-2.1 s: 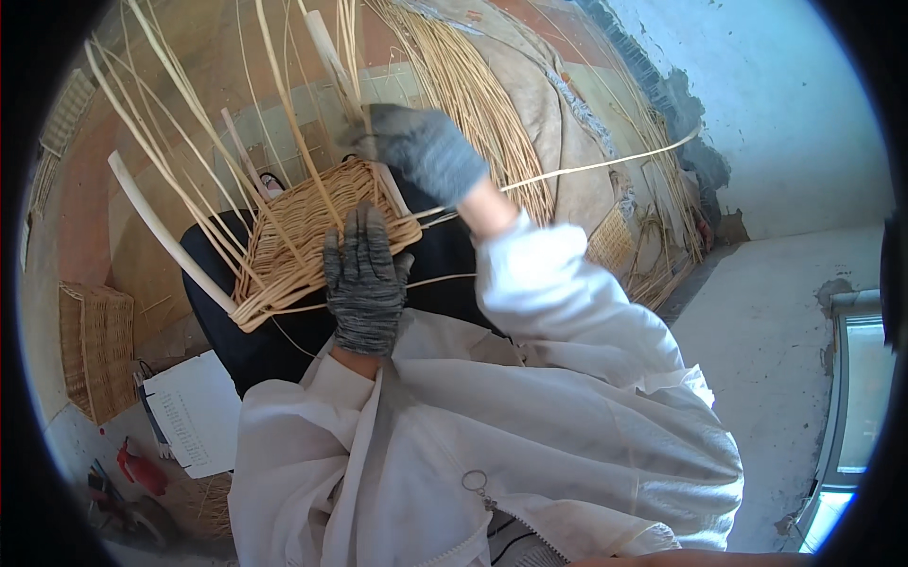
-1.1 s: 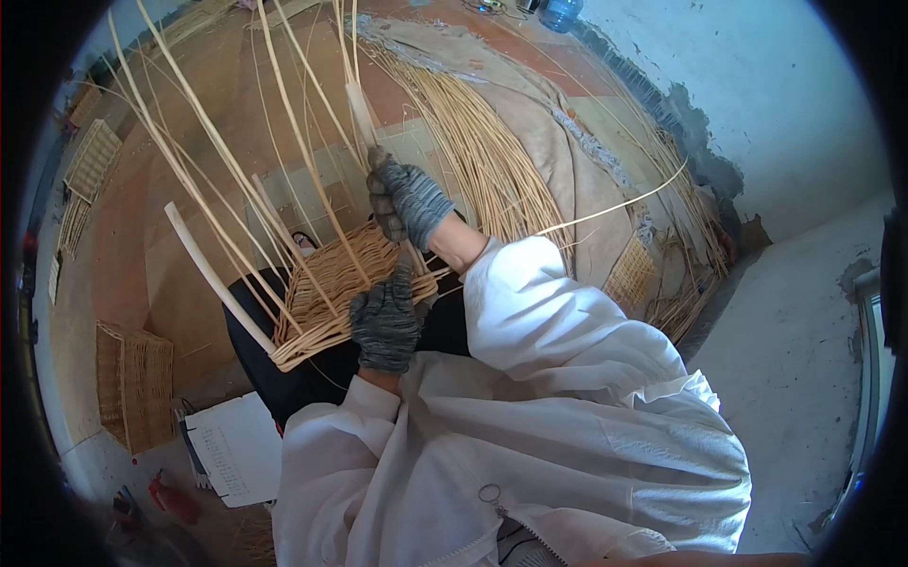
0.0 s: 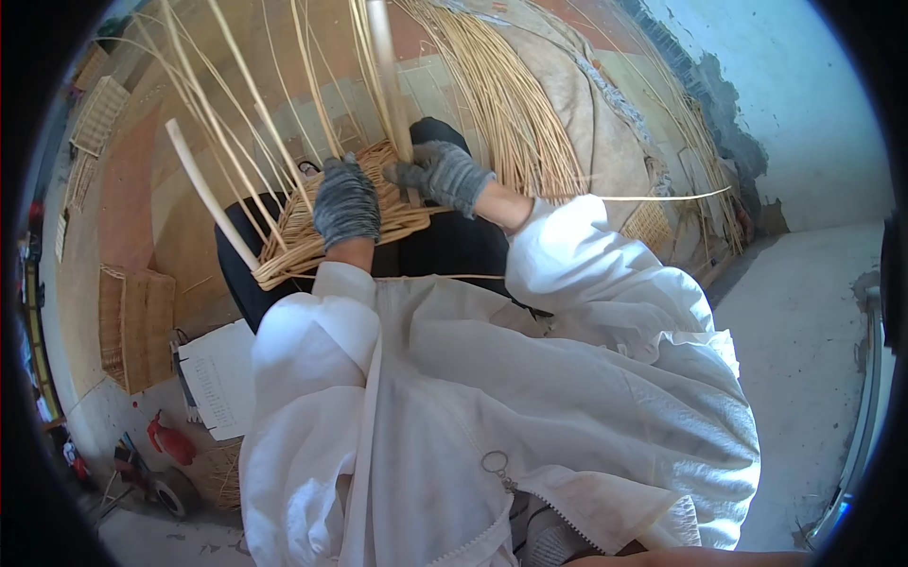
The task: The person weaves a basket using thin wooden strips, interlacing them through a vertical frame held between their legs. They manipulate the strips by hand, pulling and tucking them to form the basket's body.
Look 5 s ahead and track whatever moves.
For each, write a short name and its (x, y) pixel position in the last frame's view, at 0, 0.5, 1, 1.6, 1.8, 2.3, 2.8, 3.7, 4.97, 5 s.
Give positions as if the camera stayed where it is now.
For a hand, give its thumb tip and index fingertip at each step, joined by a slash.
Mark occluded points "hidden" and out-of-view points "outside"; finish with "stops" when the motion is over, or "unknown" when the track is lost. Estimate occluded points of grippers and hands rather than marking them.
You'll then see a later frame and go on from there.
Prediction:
unfinished wicker basket with upright stakes: (340, 210) (343, 205) (349, 201) (396, 130) (368, 112) (318, 151) (337, 166) (385, 219) (304, 232) (302, 234)
left hand: (355, 163)/(344, 173) (300, 167)/(288, 129) (244, 209)/(254, 207) (275, 110)/(294, 118) (240, 91)/(258, 98) (386, 150)/(370, 151) (185, 297)/(209, 242) (263, 264)/(275, 264) (316, 434)/(317, 438) (317, 433)/(319, 437)
right hand: (384, 172)/(407, 188) (392, 171)/(415, 179) (397, 129)/(425, 137) (468, 79)/(489, 99) (459, 37)/(481, 63) (394, 142)/(396, 146) (411, 204)/(406, 156) (407, 249)/(397, 213) (214, 143)/(213, 140) (211, 146)/(211, 143)

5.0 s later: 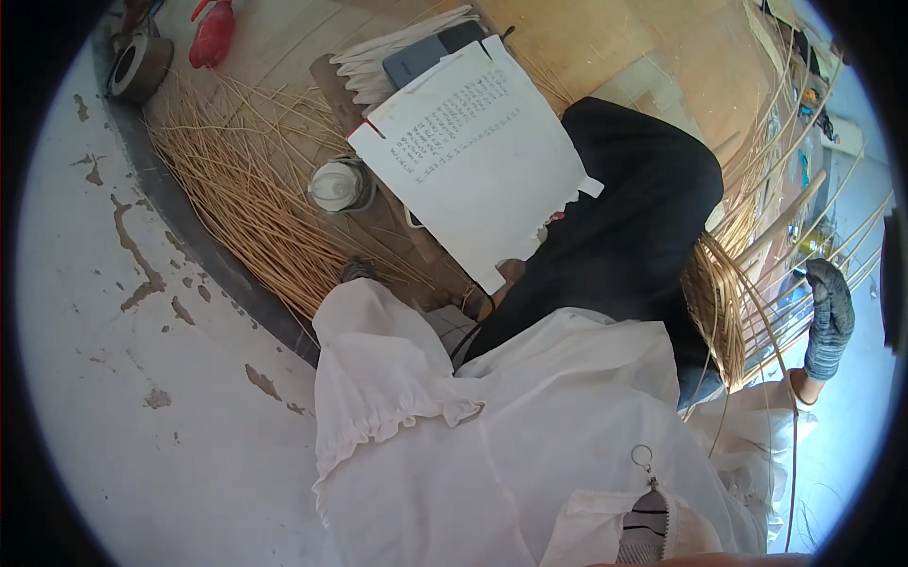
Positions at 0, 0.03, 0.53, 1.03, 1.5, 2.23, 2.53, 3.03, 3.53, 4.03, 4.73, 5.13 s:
unfinished wicker basket with upright stakes: (721, 298) (720, 297) (726, 298) (724, 293) (724, 293) (723, 287) (733, 273) (726, 275) (738, 284) (763, 302) (750, 325) (723, 318)
long thin willow strip: hidden hidden (334, 263) (847, 278) (792, 428) (727, 420) (726, 410) (716, 394) (769, 397) (756, 446) (755, 381) (757, 368)
left hand: (351, 231)/(345, 232) (353, 232)/(346, 233) (354, 250)/(353, 249) (722, 235)/(743, 217) (699, 267)/(707, 262) (671, 309)/(681, 289) (663, 314)/(680, 287) (652, 323)/(679, 286) (655, 314)/(677, 267) (771, 247)/(756, 273) (715, 293)/(721, 277) (686, 281)/(695, 272)
right hand: (817, 285)/(815, 269) (818, 286)/(815, 270) (827, 273)/(823, 257) (868, 303)/(844, 289) (753, 327)/(753, 304) (722, 321)/(715, 301) (713, 319)/(706, 299) (691, 315)/(682, 301) (732, 330)/(728, 312) (710, 366)/(711, 341) (729, 329)/(712, 323) (790, 278)/(793, 261)

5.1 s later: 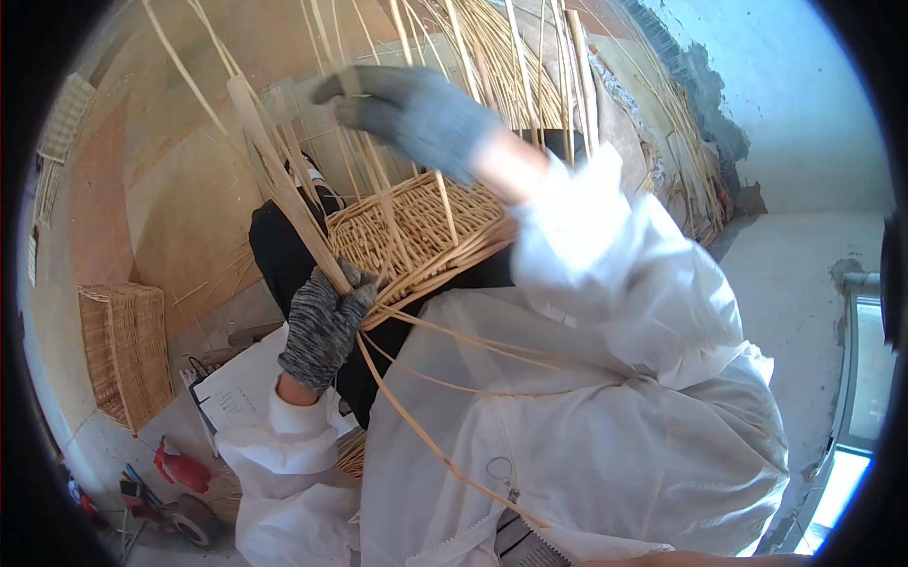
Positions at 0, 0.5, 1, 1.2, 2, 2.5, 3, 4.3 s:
unfinished wicker basket with upright stakes: (433, 227) (453, 228) (466, 220) (457, 226) (440, 237) (454, 229) (436, 219) (449, 213)
long thin willow strip: (523, 190) (485, 191) (566, 199) hidden hidden hidden hidden hidden
left hand: (366, 292)/(357, 279) (360, 295)/(351, 284) (361, 311)/(345, 263) (352, 344)/(352, 279) (377, 296)/(348, 293) (340, 283)/(336, 296) (362, 331)/(335, 294) (354, 297)/(302, 274)
right hand: (359, 127)/(344, 102) (506, 225)/(512, 174) (421, 291)/(411, 266) (436, 342)/(413, 314) (366, 152)/(349, 102) (456, 282)/(425, 248) (437, 288)/(410, 263) (490, 218)/(497, 213)

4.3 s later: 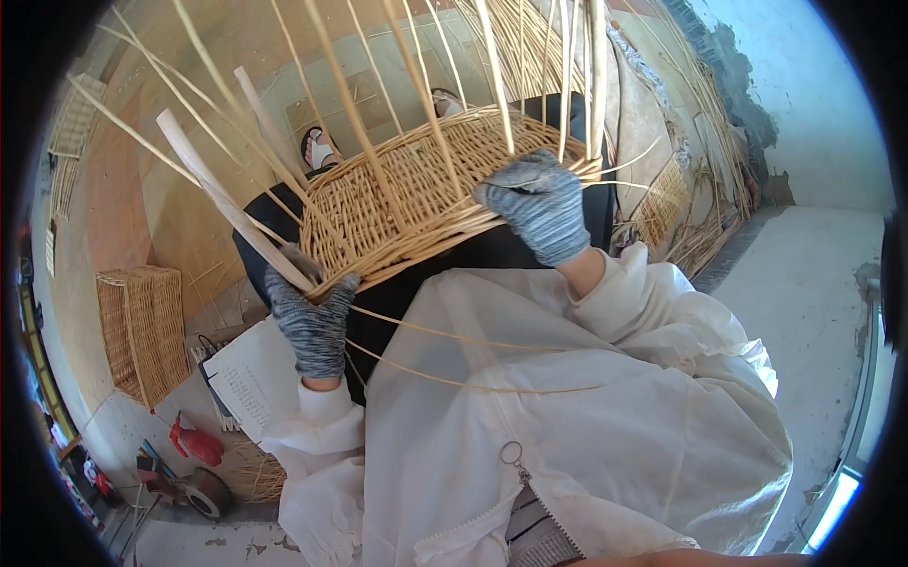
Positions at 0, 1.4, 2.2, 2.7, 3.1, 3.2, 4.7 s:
unfinished wicker basket with upright stakes: (433, 191) (441, 182) (460, 178) (463, 168) (469, 164) (474, 155) (435, 184)
left hand: (343, 276)/(290, 254) (440, 230)/(420, 190) (253, 222)/(262, 216) (249, 236)/(260, 232) (254, 235)/(266, 230) (256, 239)/(267, 234) (259, 253)/(267, 246)
right hand: (480, 196)/(489, 190) (455, 155)/(456, 77) (535, 19)/(535, 22) outside outside outside (594, 49)/(559, 38)

